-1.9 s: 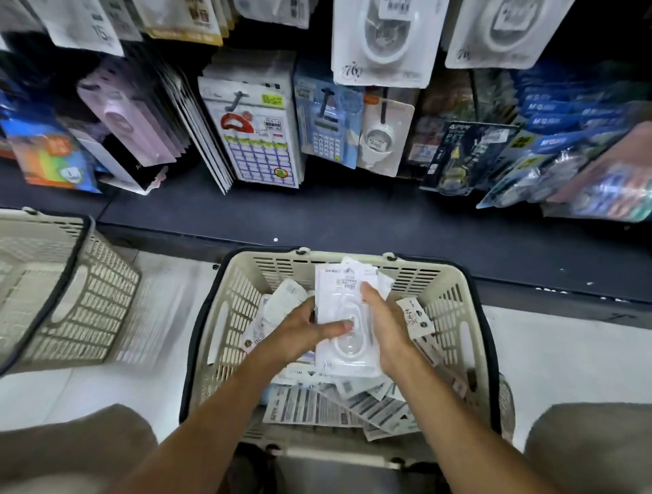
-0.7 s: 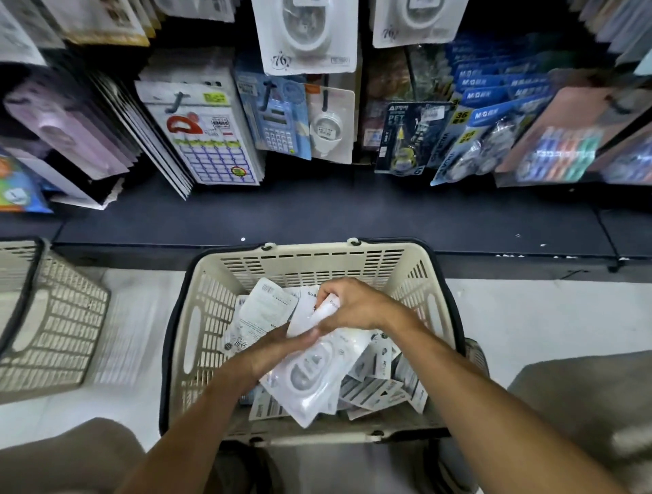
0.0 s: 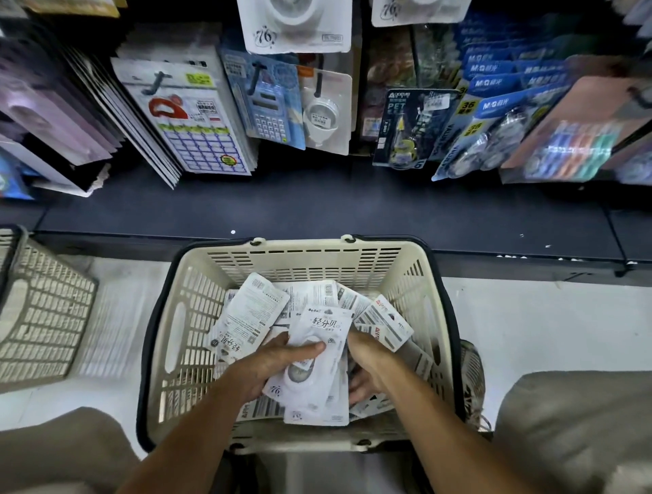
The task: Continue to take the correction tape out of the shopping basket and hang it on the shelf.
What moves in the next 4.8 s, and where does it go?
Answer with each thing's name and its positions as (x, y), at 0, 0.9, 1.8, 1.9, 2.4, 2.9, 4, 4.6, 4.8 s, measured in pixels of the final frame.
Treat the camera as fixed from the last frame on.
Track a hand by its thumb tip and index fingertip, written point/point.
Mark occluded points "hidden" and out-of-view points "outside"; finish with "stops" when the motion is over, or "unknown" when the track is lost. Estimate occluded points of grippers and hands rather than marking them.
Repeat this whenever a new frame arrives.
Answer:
light blue correction tape pack: hidden (429, 113) outside outside outside outside outside outside outside
white correction tape pack: (309, 356) (276, 169) outside outside hidden hidden outside outside outside
left hand: (329, 345)/(318, 337) (282, 160)/(303, 151) unknown
right hand: (329, 322)/(325, 353) (448, 97)/(467, 60) unknown

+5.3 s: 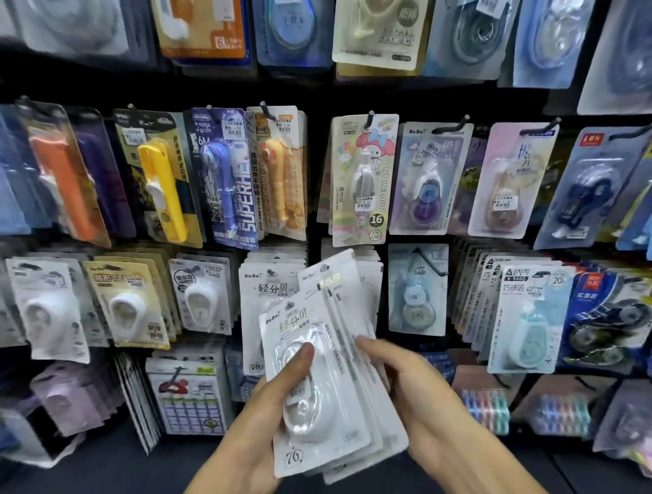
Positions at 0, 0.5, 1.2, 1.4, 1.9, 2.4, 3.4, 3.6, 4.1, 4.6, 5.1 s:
white correction tape pack: (313, 385) (259, 363) (272, 352) (257, 350) (282, 360) (229, 350) (281, 346) (255, 347) (274, 352) (361, 331) (359, 323)
white correction tape pack: (362, 326) (362, 339) (374, 333) (366, 323) (355, 291) hidden hidden hidden hidden hidden hidden
white correction tape pack: hidden hidden hidden hidden (336, 322) (362, 338) (363, 285) hidden hidden hidden hidden
white correction tape pack: hidden hidden hidden hidden (317, 338) (287, 358) (331, 339) (365, 326) (358, 314) hidden hidden
left hand: (327, 352)/(335, 350) (269, 338)/(281, 327) (274, 334)/(264, 307) (264, 328)/(239, 302) (290, 340)/(282, 322) (233, 324)/(228, 309) (279, 330)/(268, 302) (256, 331)/(247, 309) (280, 333)/(268, 308) (296, 343)/(287, 291) (297, 351)/(289, 294)
right hand: (346, 351)/(339, 344) (390, 341)/(371, 351) (400, 338)/(384, 349) (402, 354)/(399, 340) (328, 342)/(321, 324) (385, 323)/(370, 317) (339, 339)/(344, 323) (380, 324)/(370, 315) (345, 320)/(349, 292) (360, 315)/(356, 291) (353, 308)/(362, 261)

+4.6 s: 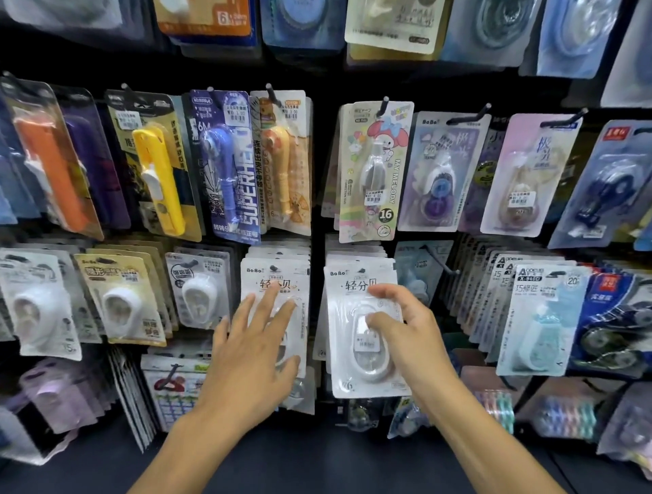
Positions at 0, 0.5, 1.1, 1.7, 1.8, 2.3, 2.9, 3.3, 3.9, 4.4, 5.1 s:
white correction tape pack: (367, 331) (364, 322) (355, 287) (355, 287) (355, 287) (355, 287) (355, 287) (355, 287) hidden hidden hidden
white correction tape pack: hidden hidden hidden outside outside outside outside (311, 444) (370, 332) (333, 331) (333, 331)
white correction tape pack: hidden hidden hidden outside outside outside outside outside (207, 325) (315, 425) (315, 348)
white correction tape pack: hidden hidden hidden outside outside outside outside outside (263, 332) outside (263, 410)
left hand: (299, 343)/(290, 289) (300, 352)/(293, 292) (291, 371)/(295, 311) outside outside outside outside outside (220, 377)/(213, 348) (249, 405)/(273, 376) (276, 399)/(270, 369)
right hand: (368, 315)/(364, 290) (360, 308)/(370, 259) (362, 340)/(377, 303) outside outside outside outside (375, 417)/(372, 427) (407, 354)/(416, 350) (317, 426)/(307, 410) (345, 372)/(340, 360)

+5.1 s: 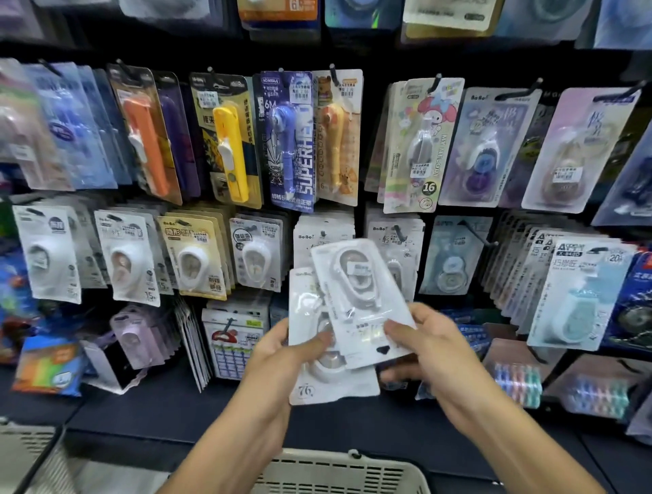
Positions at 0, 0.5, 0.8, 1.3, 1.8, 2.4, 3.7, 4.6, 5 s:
white correction tape pack: (362, 300) (379, 391) (364, 324) (336, 316) (327, 292) (406, 287) hidden hidden hidden
white correction tape pack: (318, 346) (362, 311) (316, 295) (407, 285) (401, 286) hidden hidden hidden hidden
left hand: (330, 337)/(323, 315) (370, 361)/(375, 350) (374, 363)/(357, 317) (327, 302)/(319, 280) (323, 290)/(315, 263) (340, 321)/(346, 276) outside outside outside
right hand: (388, 322)/(383, 312) (398, 326)/(403, 316) (389, 310)/(394, 298) (425, 278)/(429, 272) (399, 299)/(412, 271) (406, 275)/(410, 257) outside outside outside

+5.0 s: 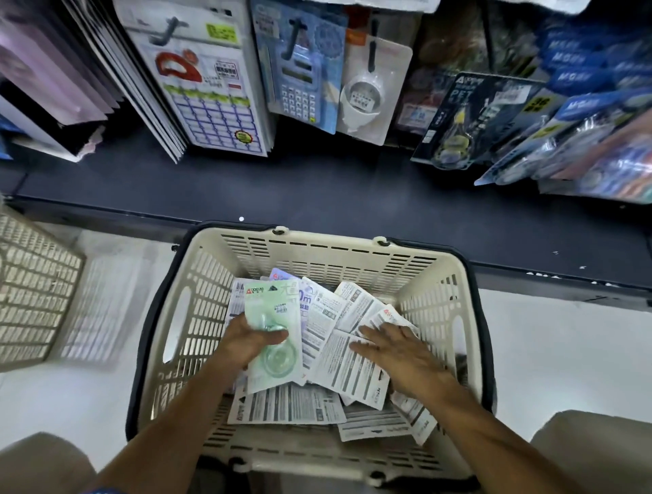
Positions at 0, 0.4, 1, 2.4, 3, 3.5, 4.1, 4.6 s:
purple correction tape pack: (297, 290) (295, 282) (268, 278) hidden hidden hidden hidden hidden
green correction tape pack: (273, 334) (262, 328) (289, 357) (330, 400) hidden hidden hidden hidden
pink correction tape pack: (351, 369) (330, 328) (247, 332) (278, 404) (274, 321) (277, 302) hidden hidden
green correction tape pack: hidden hidden (310, 316) (293, 335) (304, 353) (303, 338) hidden hidden
pink correction tape pack: hidden hidden hidden hidden (352, 306) (350, 336) (407, 275) outside
left hand: (286, 338)/(279, 322) (281, 340)/(277, 319) (266, 336)/(261, 326) (280, 324)/(302, 334) (316, 351)/(306, 333) (316, 338)/(279, 313) (404, 254)/(362, 206) unknown
right hand: (392, 369)/(349, 341) (352, 295)/(350, 298) (352, 330)/(313, 302) (315, 321)/(314, 325) (342, 353)/(337, 347) (353, 353)/(359, 358) (442, 212)/(471, 178) unknown

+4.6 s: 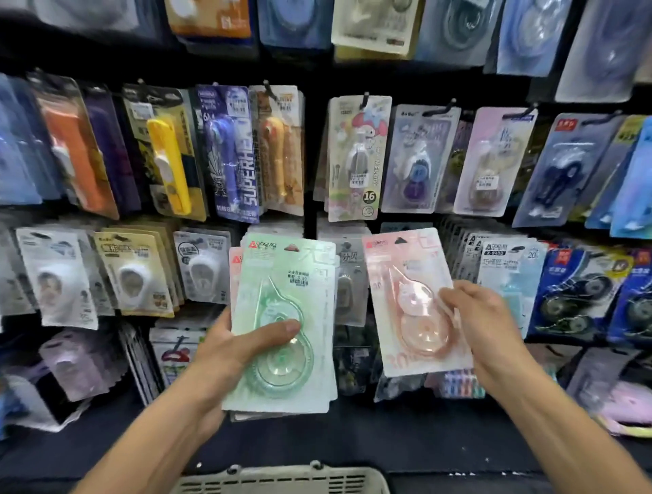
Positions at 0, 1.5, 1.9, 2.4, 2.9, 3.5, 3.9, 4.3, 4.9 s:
purple correction tape pack: hidden hidden (321, 242) (318, 242) (315, 241) (318, 296) (322, 299) (395, 296) (419, 278)
green correction tape pack: hidden (337, 396) (338, 324) (329, 305) (341, 314) (441, 297) (425, 285) (440, 253) hidden
pink correction tape pack: (235, 280) (344, 305) (401, 272) (440, 290) (411, 256) (411, 256) hidden hidden hidden
green correction tape pack: (282, 324) (436, 247) (436, 247) (436, 247) (436, 247) hidden hidden hidden hidden
pink correction tape pack: (416, 301) (390, 252) (390, 252) (390, 252) hidden hidden hidden hidden hidden
left hand: (298, 351)/(284, 305) (330, 307)/(315, 283) (344, 326)/(325, 292) (328, 307)/(308, 280) (345, 313)/(320, 289) (312, 296)/(306, 278) (314, 298)/(310, 281) (351, 311)/(353, 290) (315, 341)/(307, 295)
right hand: (441, 296)/(432, 300) (427, 310)/(455, 287) (416, 303)/(438, 283) (455, 325)/(465, 312) (391, 332)/(412, 299) (456, 304)/(466, 302) (446, 313)/(465, 292) (407, 315)/(427, 285) (421, 337)/(444, 305)

